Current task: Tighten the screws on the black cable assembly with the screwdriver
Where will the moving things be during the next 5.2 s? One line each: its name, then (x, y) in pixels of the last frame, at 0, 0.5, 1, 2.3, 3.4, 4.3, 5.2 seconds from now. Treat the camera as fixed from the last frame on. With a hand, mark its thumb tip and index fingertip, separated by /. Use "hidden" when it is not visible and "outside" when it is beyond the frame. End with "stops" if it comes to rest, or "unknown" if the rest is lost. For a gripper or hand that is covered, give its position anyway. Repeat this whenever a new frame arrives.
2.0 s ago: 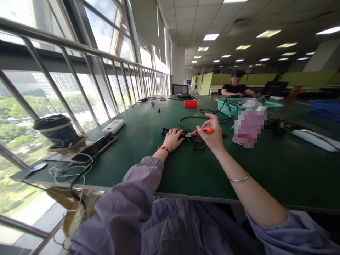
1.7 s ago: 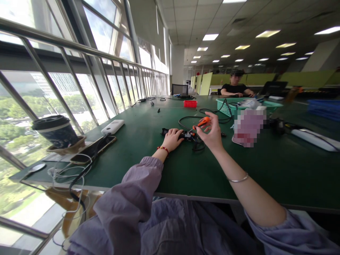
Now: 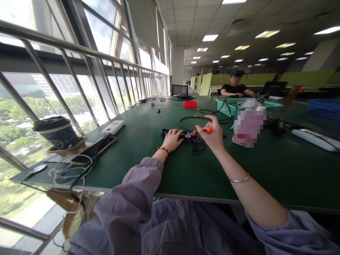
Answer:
orange-handled screwdriver: (205, 130) (205, 131) (203, 124) (189, 144) (206, 127) (199, 136) (195, 137)
black cable assembly: (183, 135) (183, 136) (184, 135) (125, 129) (169, 132) (184, 137) (185, 134)
left hand: (183, 139)/(183, 131) (183, 139)/(184, 131) (183, 139)/(183, 131) (129, 132)/(122, 129) (167, 135)/(167, 130) (136, 136)/(138, 133) (181, 146)/(184, 148)
right hand: (197, 127)/(203, 119) (198, 126)/(200, 123) (197, 127)/(204, 116) (186, 149)/(181, 145) (201, 130)/(200, 123) (197, 142)/(194, 133) (191, 141)/(195, 136)

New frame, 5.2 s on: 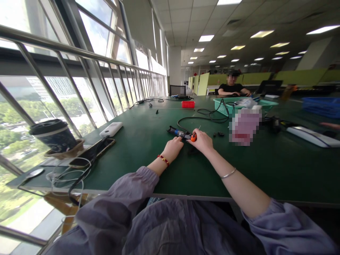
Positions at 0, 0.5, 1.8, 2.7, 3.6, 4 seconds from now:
left hand: (180, 146)/(182, 148) (180, 136)/(183, 136) (180, 138)/(181, 138) (172, 141)/(177, 139) (184, 140)/(186, 141) (185, 142)/(188, 143)

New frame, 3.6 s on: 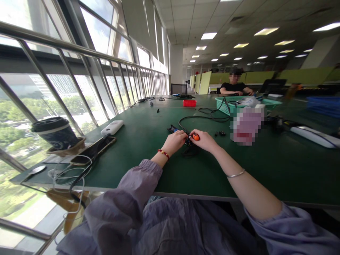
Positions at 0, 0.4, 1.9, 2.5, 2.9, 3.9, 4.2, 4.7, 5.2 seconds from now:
orange-handled screwdriver: (195, 137) (195, 137) (208, 128) (206, 126) (206, 127) (202, 122) (206, 129) (204, 127) (204, 124)
left hand: (185, 139)/(187, 140) (185, 140)/(188, 142) (182, 142)/(181, 132) stops
right hand: (191, 139)/(190, 137) (191, 139)/(191, 137) (204, 122)/(206, 129) (200, 124)/(202, 123) (200, 125)/(201, 123) (198, 127)/(202, 115) (199, 125)/(199, 124) (199, 127)/(200, 119) (198, 126)/(203, 117)

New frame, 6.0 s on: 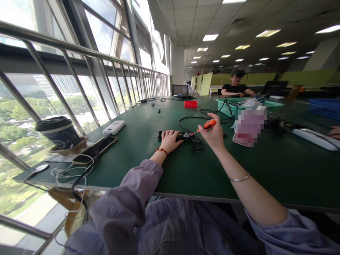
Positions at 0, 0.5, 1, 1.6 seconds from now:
right hand: (200, 127)/(206, 116) (201, 125)/(212, 111) (199, 125)/(203, 121) (199, 127)/(203, 120)

